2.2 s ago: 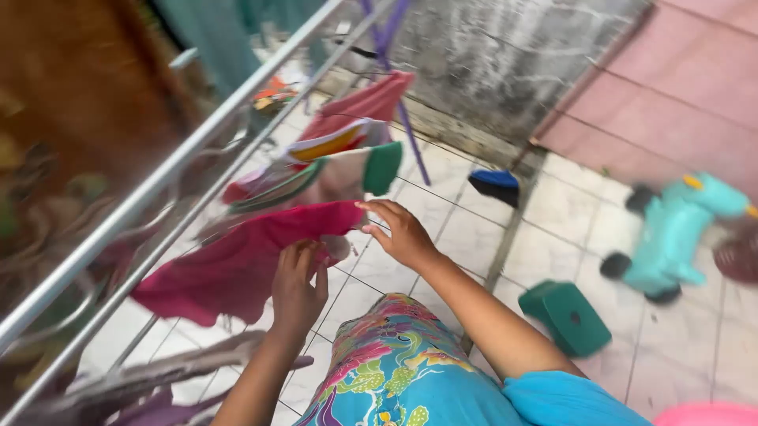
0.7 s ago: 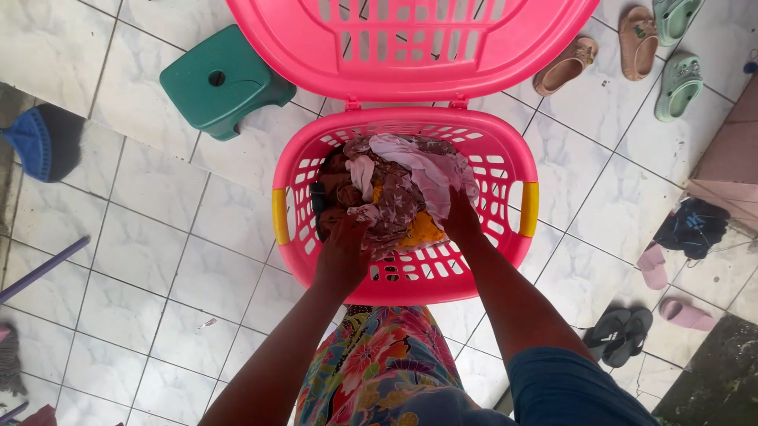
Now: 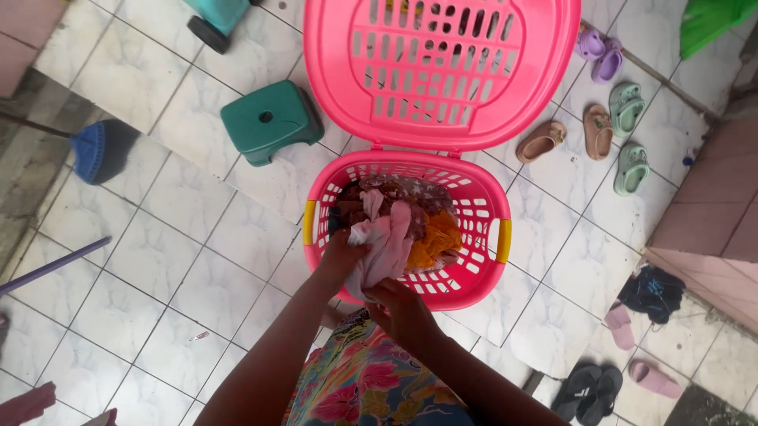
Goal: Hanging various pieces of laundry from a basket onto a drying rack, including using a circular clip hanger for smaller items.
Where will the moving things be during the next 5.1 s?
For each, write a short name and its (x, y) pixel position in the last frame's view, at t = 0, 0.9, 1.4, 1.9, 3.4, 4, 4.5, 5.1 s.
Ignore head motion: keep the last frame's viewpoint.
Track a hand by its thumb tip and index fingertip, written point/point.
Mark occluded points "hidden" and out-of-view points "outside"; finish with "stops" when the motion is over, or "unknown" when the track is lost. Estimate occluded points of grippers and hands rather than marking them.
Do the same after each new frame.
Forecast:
small white shorts: (383, 246) outside outside outside outside outside outside outside
left hand: (370, 246)/(361, 233) outside outside outside outside outside outside outside
right hand: (366, 307)/(361, 296) outside outside outside outside outside outside outside

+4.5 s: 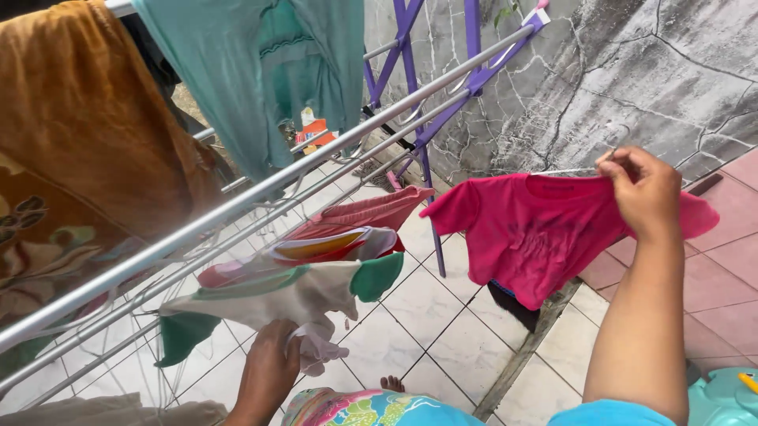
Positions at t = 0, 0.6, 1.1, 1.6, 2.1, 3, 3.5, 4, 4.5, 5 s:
magenta T-shirt on a hanger: (551, 231) (459, 161) (417, 171) (418, 163) (435, 161) stops
small white shorts: (317, 349) (358, 326) (357, 320) (358, 325) (279, 388) outside outside (224, 386) (255, 415) (243, 385)
thin wire hanger: hidden hidden hidden hidden (159, 375) (120, 399) (242, 355) (262, 367) (265, 354) (268, 324)
left hand: (293, 341)/(297, 337) (335, 325)/(334, 319) (338, 319)/(333, 317) (324, 327)/(327, 326) (257, 386)/(261, 383) outside (175, 414)/(184, 410) (218, 387)/(229, 376) (238, 382)/(247, 371) (234, 358)/(236, 355)
right hand: (604, 163)/(603, 163) (493, 119)/(489, 117) (450, 110)/(451, 109) (462, 116)/(470, 100) (193, 354)/(184, 340) (107, 391)/(102, 390) (299, 330)/(299, 336) (272, 360)/(285, 366) (260, 356)/(270, 362) (297, 367)/(300, 356)

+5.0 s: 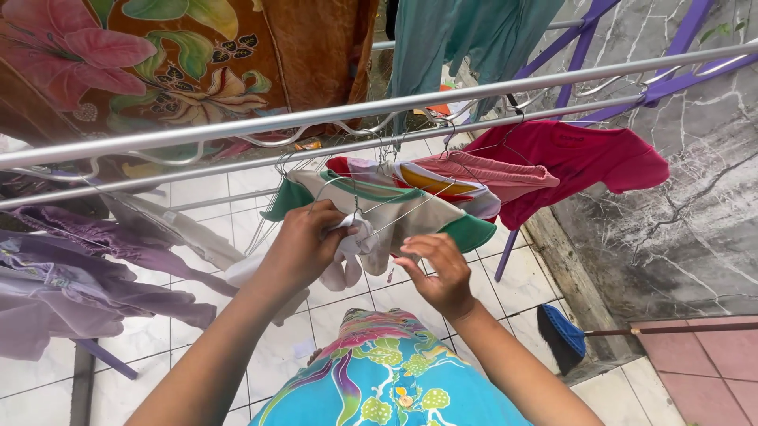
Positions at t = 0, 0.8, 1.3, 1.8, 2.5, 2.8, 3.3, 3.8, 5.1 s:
small white shorts: (347, 253) (359, 269) (366, 259) (362, 249) (371, 247) (371, 254) (349, 253) (307, 262) (234, 234)
thin wire hanger: (385, 215) (357, 230) (367, 222) (363, 216) (368, 212) (367, 221) (351, 221) (306, 203) (236, 222)
left hand: (350, 229)/(350, 228) (301, 238)/(310, 233) (314, 225)/(323, 219) (311, 206)/(318, 207) (300, 205)/(302, 221) (306, 220)/(309, 232) (348, 221)/(347, 229) (223, 216)/(225, 210) (298, 250)/(298, 239)
right hand: (395, 260)/(401, 253) (451, 241)/(429, 237) (462, 236)/(442, 233) (441, 246)/(433, 228) (449, 231)/(453, 223) (451, 241)/(458, 232) (374, 250)/(371, 225) (317, 204)/(317, 205) (330, 277)/(330, 258)

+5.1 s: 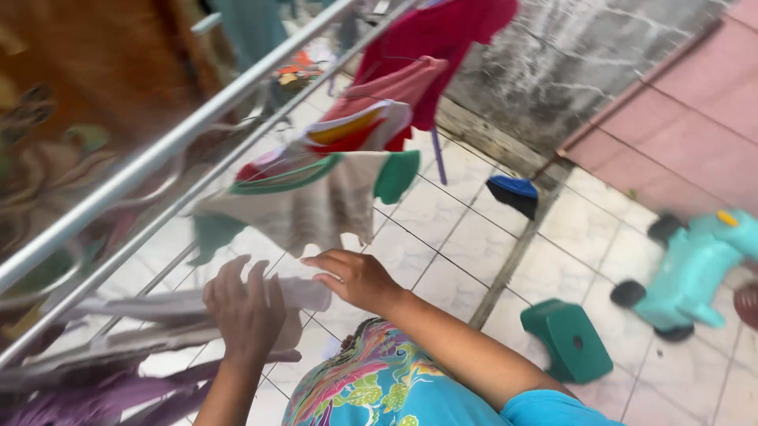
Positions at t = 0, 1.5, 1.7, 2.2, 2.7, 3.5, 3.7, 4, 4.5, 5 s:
small white shorts: (195, 304) hidden hidden hidden hidden (225, 304) stops
brown star-print shorts: hidden outside outside outside outside (468, 307) (440, 287) (405, 270) (408, 280) (348, 339)
left hand: (270, 275)/(263, 265) outside outside outside outside (444, 294)/(456, 292) (407, 283)/(421, 282) (360, 275)/(371, 273) (361, 299)/(377, 298) (339, 352)/(353, 348)
right hand: (317, 277)/(305, 261) outside outside outside outside (496, 341)/(497, 316) (475, 318)/(477, 299) (465, 274)/(456, 267) (388, 219)/(376, 212) (192, 236)/(225, 231)

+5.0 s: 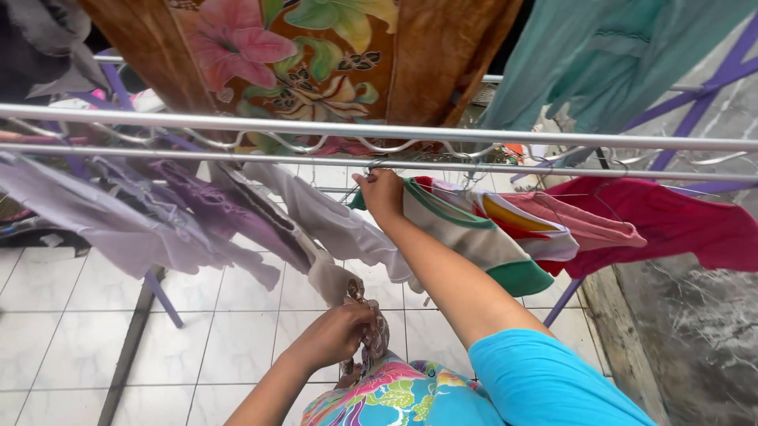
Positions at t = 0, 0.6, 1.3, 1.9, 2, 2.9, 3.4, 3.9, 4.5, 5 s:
brown star-print shorts: (367, 329) (351, 324) (363, 317) (362, 321) (362, 321) (369, 303) (372, 317) (364, 314) (391, 297) (416, 309)
thin wire hanger: (370, 185) (338, 183) (373, 196) (372, 209) (372, 209) (420, 237) (419, 262) (395, 306) (462, 328) (579, 336)
left hand: (353, 329)/(364, 337) (339, 329)/(348, 336) (348, 322)/(360, 330) (348, 323)/(362, 329) (348, 322)/(361, 330) (359, 316)/(365, 312) (363, 321)/(368, 314) (350, 308)/(356, 302) (382, 294)/(386, 296) (404, 293)/(410, 295)
right hand: (353, 176)/(371, 191) (332, 183)/(335, 183) (367, 186)/(372, 186) (375, 181)/(382, 181) (373, 187)/(379, 186) (440, 226)/(439, 214) (440, 276)/(438, 264) (436, 295)/(434, 288) (548, 391)/(547, 379) (647, 376)/(627, 358)

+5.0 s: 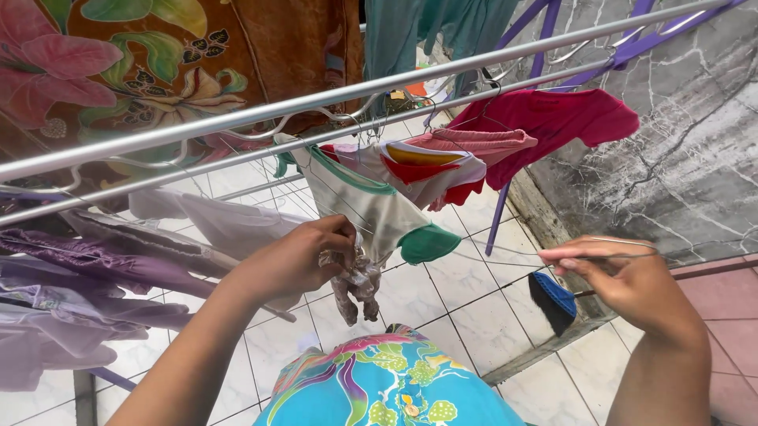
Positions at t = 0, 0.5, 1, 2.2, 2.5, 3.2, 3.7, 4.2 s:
brown star-print shorts: (358, 284) (359, 274) (357, 289) (352, 286) (353, 280) (382, 256) (392, 288) (461, 283)
thin wire hanger: (503, 252) (477, 223) (417, 231) (393, 241) (394, 247) (382, 252) (392, 263) (484, 243)
left hand: (341, 273)/(347, 273) (343, 264)/(351, 269) (347, 275)/(357, 272) (345, 256)/(362, 235) (341, 255)/(369, 242) (288, 265)/(315, 255) (354, 278)/(369, 259) (282, 236)/(298, 224)
right hand: (564, 264)/(546, 255) (538, 228)/(514, 227) (465, 227)/(454, 232) (429, 266)/(441, 260) (375, 265)/(375, 235) (472, 244)/(466, 232) (445, 274)/(435, 272) (560, 271)/(547, 255)

